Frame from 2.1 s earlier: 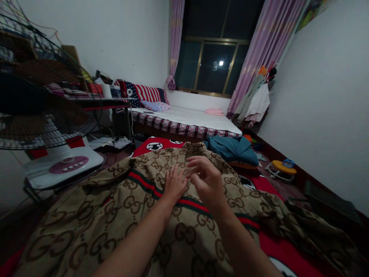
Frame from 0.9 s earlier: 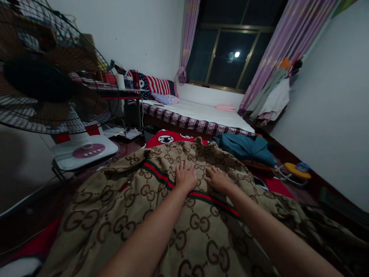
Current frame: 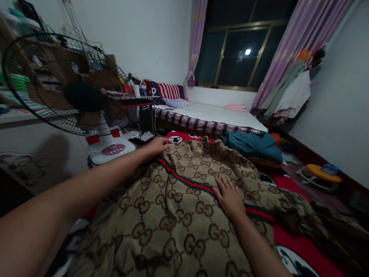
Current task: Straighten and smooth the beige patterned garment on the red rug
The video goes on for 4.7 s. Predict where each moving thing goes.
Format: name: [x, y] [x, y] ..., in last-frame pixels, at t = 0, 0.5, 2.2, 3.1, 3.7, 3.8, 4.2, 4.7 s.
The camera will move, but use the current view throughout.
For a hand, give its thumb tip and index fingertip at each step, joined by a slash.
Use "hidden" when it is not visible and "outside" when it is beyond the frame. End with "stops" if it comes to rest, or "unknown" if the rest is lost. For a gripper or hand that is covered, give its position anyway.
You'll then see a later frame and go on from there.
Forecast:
beige patterned jacket with red and green stripe: [189, 196] [189, 194] [187, 192] [202, 204] [201, 199] [202, 198] [199, 195] [202, 190]
left hand: [170, 146]/[171, 146] [168, 155]/[165, 150] [119, 174]/[116, 173] [185, 183]/[192, 180] [179, 168]/[186, 165] [181, 168]/[186, 166] [187, 175]/[192, 174] [188, 175]/[195, 168]
right hand: [214, 189]/[216, 178] [214, 188]/[216, 179] [215, 188]/[216, 180] [236, 188]/[232, 183] [235, 183]/[232, 180] [239, 185]/[235, 183] [209, 159]/[207, 159] [190, 142]/[190, 143]

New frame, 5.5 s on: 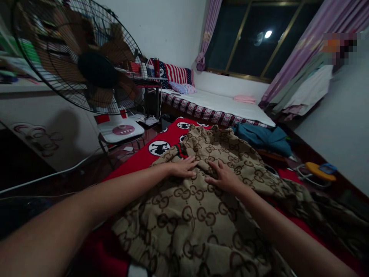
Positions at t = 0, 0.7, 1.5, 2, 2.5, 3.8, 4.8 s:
beige patterned jacket with red and green stripe: [210, 187] [208, 188] [222, 192] [224, 186] [219, 175] [221, 188] [226, 192]
left hand: [193, 175]/[198, 165] [169, 160]/[176, 159] [201, 196]/[205, 191] [207, 160]/[207, 149] [207, 163]/[206, 150] [205, 164]/[204, 155] [206, 166]/[209, 155]
right hand: [206, 178]/[208, 162] [227, 150]/[223, 149] [242, 177]/[243, 163] [226, 161]/[230, 161] unknown

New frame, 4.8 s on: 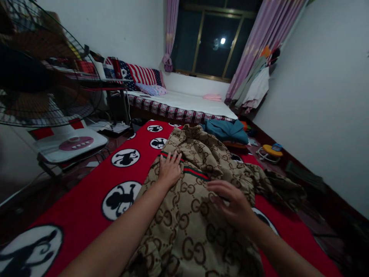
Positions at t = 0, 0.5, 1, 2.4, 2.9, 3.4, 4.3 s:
beige patterned jacket with red and green stripe: [201, 187] [199, 186] [199, 187] [197, 182] [198, 179] [198, 180] [198, 175]
left hand: [179, 166]/[181, 154] [179, 166]/[182, 153] [182, 162]/[188, 159] [178, 136]/[178, 134] [190, 152]/[187, 145] [187, 162]/[183, 151] [185, 153]/[188, 149]
right hand: [215, 198]/[207, 191] [252, 169]/[250, 166] [282, 117]/[272, 116] unknown

